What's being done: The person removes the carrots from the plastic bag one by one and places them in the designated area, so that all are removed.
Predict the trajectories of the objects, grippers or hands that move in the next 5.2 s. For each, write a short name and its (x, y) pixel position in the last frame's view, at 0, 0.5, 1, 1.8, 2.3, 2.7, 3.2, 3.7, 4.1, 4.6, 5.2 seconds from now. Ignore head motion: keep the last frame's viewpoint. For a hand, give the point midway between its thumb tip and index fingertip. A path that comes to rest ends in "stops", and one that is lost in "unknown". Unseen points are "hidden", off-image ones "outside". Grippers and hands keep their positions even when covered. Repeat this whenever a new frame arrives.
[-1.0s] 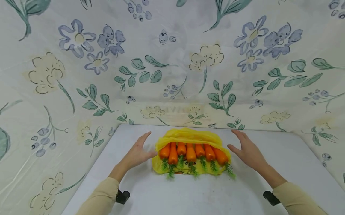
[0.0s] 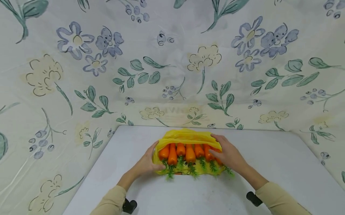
left hand: (154, 152) (155, 155) (155, 158) (155, 159) (156, 158) (156, 159) (156, 159) (155, 158) (155, 158) (155, 156) (154, 153)
right hand: (201, 143) (189, 152) (173, 159) (163, 158) (160, 157) (158, 155) (156, 153) (155, 153) (158, 153) stops

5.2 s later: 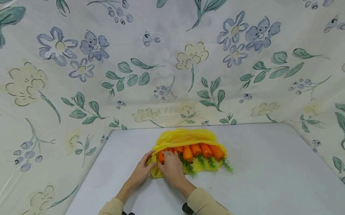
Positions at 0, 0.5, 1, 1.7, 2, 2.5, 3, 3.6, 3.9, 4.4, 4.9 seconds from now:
orange carrot with green leaves: (161, 157) (165, 157) (170, 157) (182, 154) (188, 153) (206, 146) (227, 141) (237, 151) (237, 154) (238, 153) (235, 155)
orange carrot with green leaves: hidden (170, 151) (173, 167) (175, 172) stops
right hand: (153, 157) (155, 157) (161, 158) (176, 157) (183, 155) (202, 147) (223, 143) (231, 151) (232, 154) stops

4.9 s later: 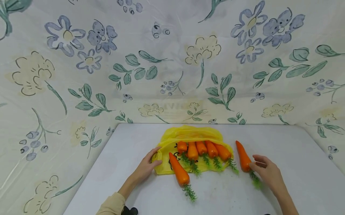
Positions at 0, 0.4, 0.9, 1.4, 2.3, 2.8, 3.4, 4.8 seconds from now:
right hand: (241, 158) (240, 157) (239, 154) (225, 154) (187, 159) (175, 164) (168, 168) (168, 175)

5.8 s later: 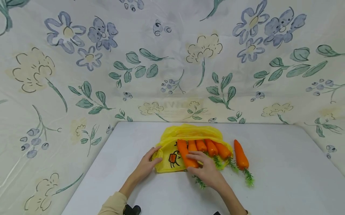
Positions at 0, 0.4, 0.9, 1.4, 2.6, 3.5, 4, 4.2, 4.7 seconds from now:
orange carrot with green leaves: (188, 156) (196, 150) (207, 145) (222, 144) (250, 151) (250, 154) stops
right hand: (177, 160) (186, 154) (198, 149) (213, 147) (237, 153) (239, 157) (239, 156) (239, 155) (240, 152)

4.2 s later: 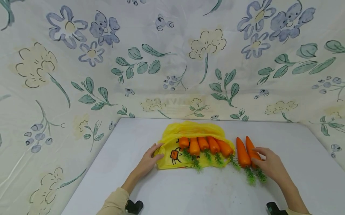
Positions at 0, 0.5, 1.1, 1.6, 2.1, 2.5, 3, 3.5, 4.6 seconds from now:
right hand: (242, 153) (242, 150) (232, 145) (215, 145) (200, 144) (190, 146) (181, 145) (175, 143) (168, 146)

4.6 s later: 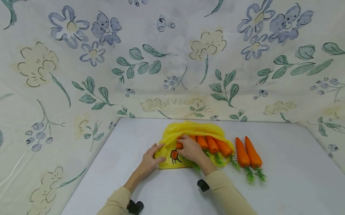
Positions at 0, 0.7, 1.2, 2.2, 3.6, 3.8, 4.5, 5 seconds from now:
orange carrot with green leaves: (180, 144) (178, 146) (178, 148) (178, 149) (179, 152) (180, 152) (184, 150) (190, 146)
right hand: (168, 145) (167, 150) (166, 155) (166, 158) (168, 158) (169, 158) (174, 155) (180, 151)

